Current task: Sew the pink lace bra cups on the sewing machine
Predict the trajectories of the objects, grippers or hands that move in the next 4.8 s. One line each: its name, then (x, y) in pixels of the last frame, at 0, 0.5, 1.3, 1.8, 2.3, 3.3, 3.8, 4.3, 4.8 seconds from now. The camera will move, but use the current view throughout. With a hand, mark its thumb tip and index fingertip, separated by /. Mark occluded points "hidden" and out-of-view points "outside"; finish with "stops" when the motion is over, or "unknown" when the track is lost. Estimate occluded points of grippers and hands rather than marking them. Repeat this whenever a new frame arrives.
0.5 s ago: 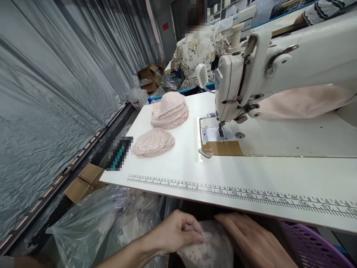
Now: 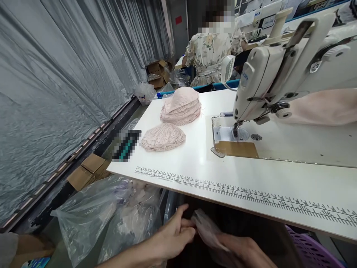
pink lace bra cup with sheer lining: (209, 232) (224, 256) (229, 258) (235, 251) (237, 254) (235, 262) stops
left hand: (206, 238)/(194, 207) (224, 267)/(216, 259) (231, 267)/(231, 262) outside/(227, 261) outside/(230, 261) outside/(230, 265) (217, 262)/(225, 257) (213, 262)/(225, 254) outside/(225, 254)

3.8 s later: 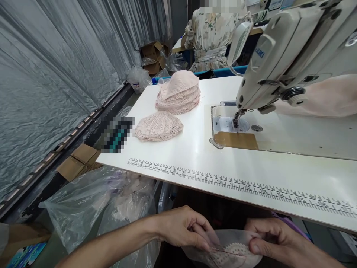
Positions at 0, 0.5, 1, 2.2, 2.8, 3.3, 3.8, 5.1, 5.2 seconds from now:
pink lace bra cup with sheer lining: (229, 251) (229, 250) (228, 249) (230, 259) (231, 256) (233, 255) (228, 253) (234, 255) (234, 257)
left hand: (211, 251)/(218, 246) (207, 252)/(218, 242) outside/(218, 242) (225, 267)/(223, 258) (223, 264)/(219, 254) (235, 263)/(230, 254) (228, 258)/(228, 253) outside/(225, 253) outside/(225, 256)

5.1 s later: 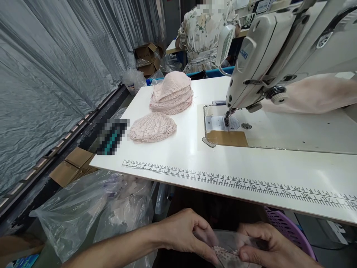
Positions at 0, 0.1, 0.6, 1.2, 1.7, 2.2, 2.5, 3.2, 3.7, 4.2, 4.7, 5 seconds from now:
pink lace bra cup with sheer lining: (228, 251) (228, 252) (230, 257) (226, 259) (229, 264) (229, 262) (238, 266) (235, 264) (237, 267) (239, 266) (239, 262) (241, 266)
left hand: outside/(219, 249) (224, 266)/(219, 252) (215, 264)/(214, 254) (214, 264)/(215, 257) outside/(216, 263) outside/(221, 262) outside outside outside outside outside/(234, 267) outside
right hand: (232, 248)/(246, 259) (233, 249)/(246, 261) (246, 265)/(246, 267) outside outside outside outside/(243, 267) outside outside outside outside outside

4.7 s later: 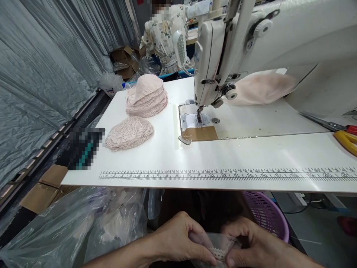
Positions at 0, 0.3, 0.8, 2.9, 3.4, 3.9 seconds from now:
pink lace bra cup with sheer lining: (218, 252) (219, 255) (214, 258) (195, 247) (203, 169) (219, 113)
left hand: (222, 267)/(215, 257) outside/(215, 260) outside/(209, 260) (211, 238)/(202, 244) (227, 165)/(217, 152) (189, 113)/(191, 124)
right hand: (224, 264)/(225, 262) outside (221, 267)/(223, 267) unknown

